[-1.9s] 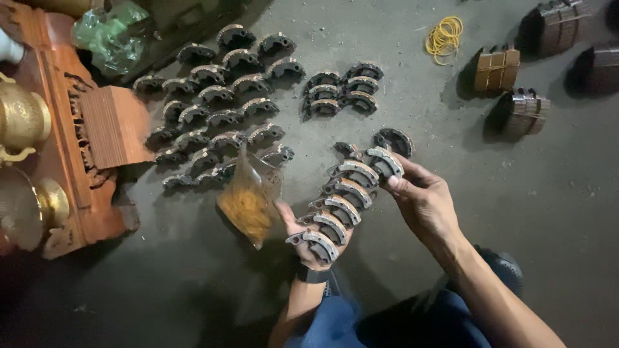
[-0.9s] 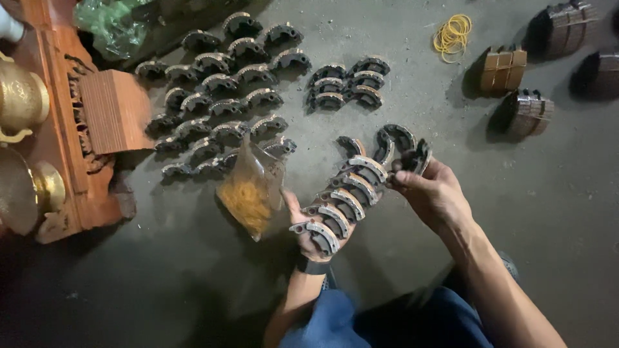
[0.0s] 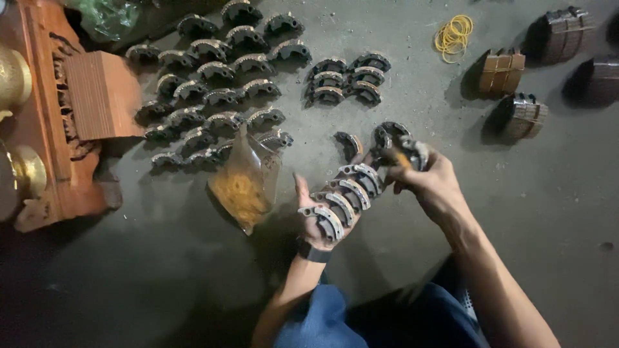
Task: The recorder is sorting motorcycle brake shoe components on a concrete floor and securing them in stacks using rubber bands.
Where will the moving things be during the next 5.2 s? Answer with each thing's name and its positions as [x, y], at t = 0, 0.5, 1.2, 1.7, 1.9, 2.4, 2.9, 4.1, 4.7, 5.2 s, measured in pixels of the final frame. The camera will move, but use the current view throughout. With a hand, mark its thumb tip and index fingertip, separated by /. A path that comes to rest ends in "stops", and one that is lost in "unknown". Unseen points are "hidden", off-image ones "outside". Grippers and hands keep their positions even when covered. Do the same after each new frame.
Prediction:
stack of three brake shoes: [338, 208] [343, 205] [339, 205] [342, 200] [346, 198] [360, 198] [380, 184] [358, 177] [357, 184] [355, 186]
curved brake shoe: [414, 153] [435, 153] [462, 156] stops
curved brake shoe: [399, 158] [420, 159] [452, 168] stops
curved brake shoe: [365, 177] [405, 166] [442, 179] stops
left hand: [294, 170]/[354, 174] [305, 166]/[368, 170] [295, 169]/[367, 154] [297, 163]/[369, 152] [311, 169]/[366, 156] [325, 165]/[376, 159] [347, 166]/[368, 187] [367, 186]/[366, 187] [372, 206]/[365, 185] [369, 203]/[362, 187]
right hand: [396, 171]/[401, 153] [406, 171]/[421, 152] [469, 165]/[475, 153] [402, 182]/[404, 171] [348, 209]/[365, 177] [354, 216]/[358, 194] [374, 191]/[389, 184] [374, 192]/[375, 175] [375, 201]/[370, 182] [373, 204]/[368, 185]

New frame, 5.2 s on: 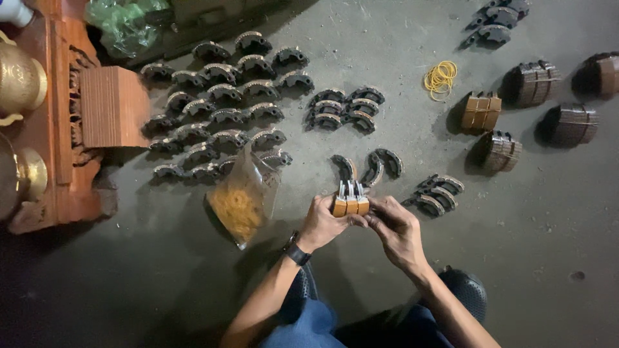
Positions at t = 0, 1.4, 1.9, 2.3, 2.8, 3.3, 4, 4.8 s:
stack of three brake shoes: [350, 202] [350, 199] [365, 223] [372, 218] [364, 222] stops
curved brake shoe: [449, 184] [449, 184] [449, 184] [449, 184] [449, 184] [449, 184] [449, 184] [374, 193]
curved brake shoe: [440, 195] [440, 195] [440, 195] [440, 195] [445, 194] [427, 208] [378, 195] [366, 194]
curved brake shoe: [429, 205] [429, 205] [429, 205] [429, 205] [432, 203] [411, 207] [366, 196] [352, 196]
left hand: [364, 219]/[358, 203] [346, 195]/[354, 193] [347, 219]/[361, 218] [359, 222]/[351, 218] [408, 224]/[408, 226] [413, 212]/[408, 209] [383, 199]/[388, 194] [370, 204]/[366, 200]
right hand: [367, 220]/[364, 201] [364, 202]/[361, 188] [353, 236]/[363, 209] [383, 227]/[377, 198] [430, 214]/[463, 201] [416, 213]/[433, 209] [405, 208]/[402, 192] [381, 210]/[382, 192]

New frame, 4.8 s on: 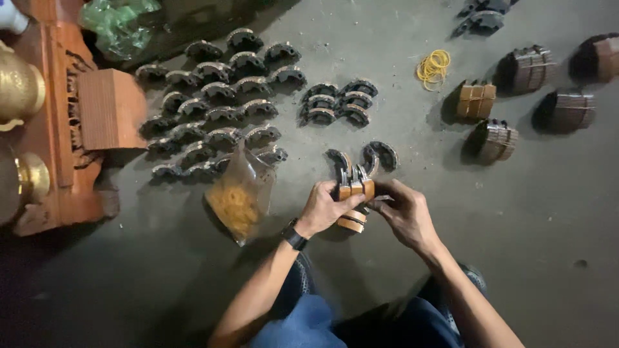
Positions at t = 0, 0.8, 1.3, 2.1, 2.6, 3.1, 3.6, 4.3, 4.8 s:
curved brake shoe: [368, 187] [358, 194] [355, 195] [351, 187] [344, 184] [341, 180] [336, 181] [328, 184] [326, 185]
curved brake shoe: [356, 188] [348, 192] [347, 193] [341, 186] [331, 184] [329, 182] [324, 181] [319, 183] [318, 183]
curved brake shoe: [343, 189] [336, 194] [335, 194] [330, 188] [320, 187] [318, 185] [314, 182] [306, 184] [306, 183]
curved brake shoe: [371, 160] [371, 160] [371, 160] [371, 160] [377, 160] [351, 178] [345, 178] [340, 182] [340, 183]
curved brake shoe: [385, 155] [385, 155] [385, 155] [385, 155] [385, 155] [385, 155] [383, 151] [354, 180] [354, 180]
left hand: [360, 197]/[357, 193] [353, 207]/[352, 197] [352, 207]/[350, 199] [352, 194]/[352, 188] [342, 190]/[342, 178] [340, 188]/[340, 179] [342, 189]/[336, 179] [336, 192]/[333, 180] [335, 192]/[334, 181]
right hand: [371, 203]/[371, 185] [361, 207]/[365, 194] [360, 208]/[363, 195] [365, 200]/[362, 184] [375, 170]/[390, 164] [349, 191]/[355, 174] [384, 161]/[385, 150] [343, 196]/[358, 178] [337, 199]/[353, 180]

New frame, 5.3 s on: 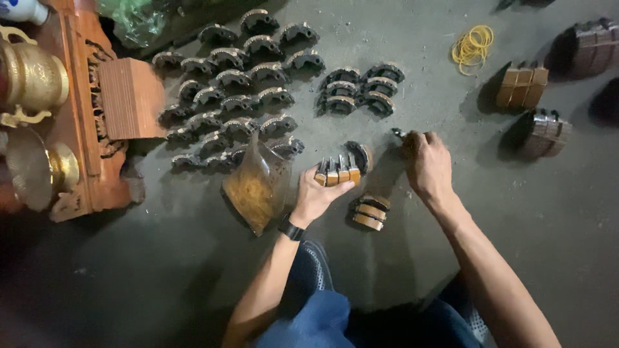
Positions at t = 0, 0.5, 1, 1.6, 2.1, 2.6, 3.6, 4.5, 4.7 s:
curved brake shoe: [343, 175] [335, 174] [328, 175] [331, 176] [342, 179] [345, 178] [346, 176] [351, 177] [352, 177]
curved brake shoe: [332, 176] [323, 176] [316, 177] [318, 176] [333, 180] [334, 178] [333, 176] [338, 178] [339, 178]
curved brake shoe: [320, 176] [311, 176] [304, 177] [306, 177] [322, 181] [323, 178] [319, 178] [323, 180] [325, 181]
curved brake shoe: [360, 156] [373, 167] [353, 175] [354, 174] [363, 178] [368, 177] [372, 176] [377, 175] [378, 175]
curved brake shoe: [354, 174] [346, 172] [340, 175] [342, 175] [352, 178] [355, 177] [357, 175] [362, 176] [364, 175]
left hand: [351, 183]/[347, 173] [342, 182]/[339, 171] [336, 186]/[333, 176] [337, 184]/[332, 174] [332, 193]/[338, 177] [329, 166]/[342, 170] [322, 161]/[338, 165] [325, 159]/[343, 166] [322, 157]/[346, 168]
right hand: [403, 147]/[405, 140] [367, 175]/[379, 167] [343, 191]/[356, 177] [353, 185]/[353, 174] [361, 185]/[360, 177] [367, 171]/[368, 173] [373, 164]/[359, 171] [379, 163]/[373, 170] [379, 165]/[371, 170]

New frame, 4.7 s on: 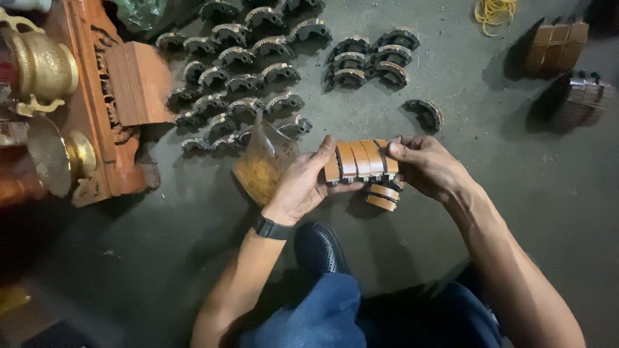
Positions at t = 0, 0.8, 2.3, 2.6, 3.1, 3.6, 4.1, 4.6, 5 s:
curved brake shoe: [361, 159] [361, 160] [353, 158] [350, 159] [326, 163] [330, 166] [343, 164] [341, 167] [341, 169]
curved brake shoe: [346, 161] [347, 162] [338, 161] [335, 162] [311, 166] [315, 169] [327, 169] [326, 172] [326, 174]
curved brake shoe: [332, 164] [332, 165] [324, 161] [321, 160] [297, 164] [302, 167] [312, 170] [312, 173] [312, 176]
curved brake shoe: [388, 157] [387, 158] [382, 154] [377, 154] [402, 148] [396, 156] [404, 143] [418, 141] [457, 123]
curved brake shoe: [373, 158] [373, 159] [366, 155] [362, 156] [349, 161] [361, 159] [373, 149] [383, 152] [434, 118]
left hand: [327, 139]/[354, 150] [325, 139]/[354, 151] [359, 171]/[357, 156] [361, 172]/[360, 157] [340, 177]/[338, 160] [343, 178]/[342, 159] [357, 170]/[355, 159] [355, 176]/[355, 165] [353, 178]/[352, 169]
right hand: [390, 146]/[382, 152] [389, 147]/[383, 151] [377, 172]/[385, 155] [377, 172]/[381, 155] [418, 146]/[409, 166] [401, 154]/[383, 156] [369, 182]/[378, 154] [393, 164]/[377, 161] [428, 138]/[427, 121]

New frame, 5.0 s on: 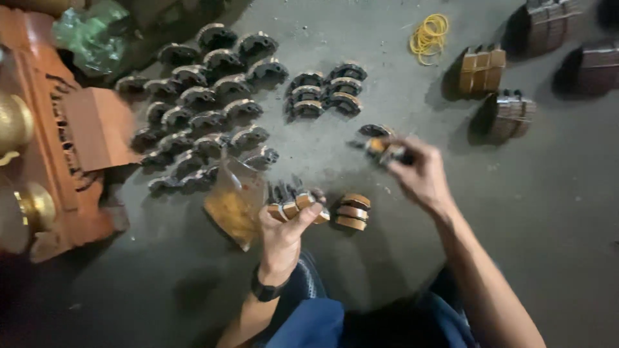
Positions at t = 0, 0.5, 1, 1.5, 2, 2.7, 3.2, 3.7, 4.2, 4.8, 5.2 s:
curved brake shoe: [303, 199] [309, 200] [310, 188] [283, 200] [313, 167] [362, 153] [362, 144] [357, 150] [358, 160] [347, 122] hidden
curved brake shoe: [289, 206] [294, 206] [297, 191] [273, 205] [307, 174] [347, 156] [348, 145] [342, 150] [343, 159] [336, 124] hidden
curved brake shoe: [276, 209] [281, 209] [285, 193] [264, 210] [301, 181] [334, 156] [335, 148] [330, 154] [329, 161] [327, 127] hidden
curved brake shoe: [399, 153] [430, 119] [432, 132] stops
curved brake shoe: [379, 149] [411, 127] [413, 142] [413, 142] [413, 142] [413, 142] [413, 142] [413, 142] [413, 142] [413, 142] hidden
curved brake shoe: [377, 131] [377, 131] [369, 156] [329, 202] [392, 129] [399, 160] [399, 160] [399, 160] [399, 160] [399, 160] hidden
yellow rubber band: hidden hidden hidden hidden hidden [457, 37] [451, 51] [412, 113] [366, 169] [363, 139] [368, 155]
thin pale rubber band: hidden hidden hidden hidden hidden hidden [432, 56] [379, 115] stops
left hand: [315, 207]/[314, 198] [320, 207]/[319, 198] [317, 186]/[315, 181] [302, 219]/[292, 210] [297, 164]/[308, 155] [356, 152]/[366, 142] [359, 146]/[363, 135] [353, 154]/[361, 141] [357, 170]/[368, 155] [358, 124]/[357, 132] [343, 155]/[364, 140]
right hand: [382, 161]/[379, 145] [424, 120]/[438, 109] [363, 163]/[372, 146] [339, 211]/[352, 176] [393, 144]/[401, 121] [463, 38]/[466, 30] [460, 50]/[464, 39] [419, 107]/[418, 92] [376, 175]/[376, 162] [385, 169]/[380, 156] [407, 153]/[360, 140]

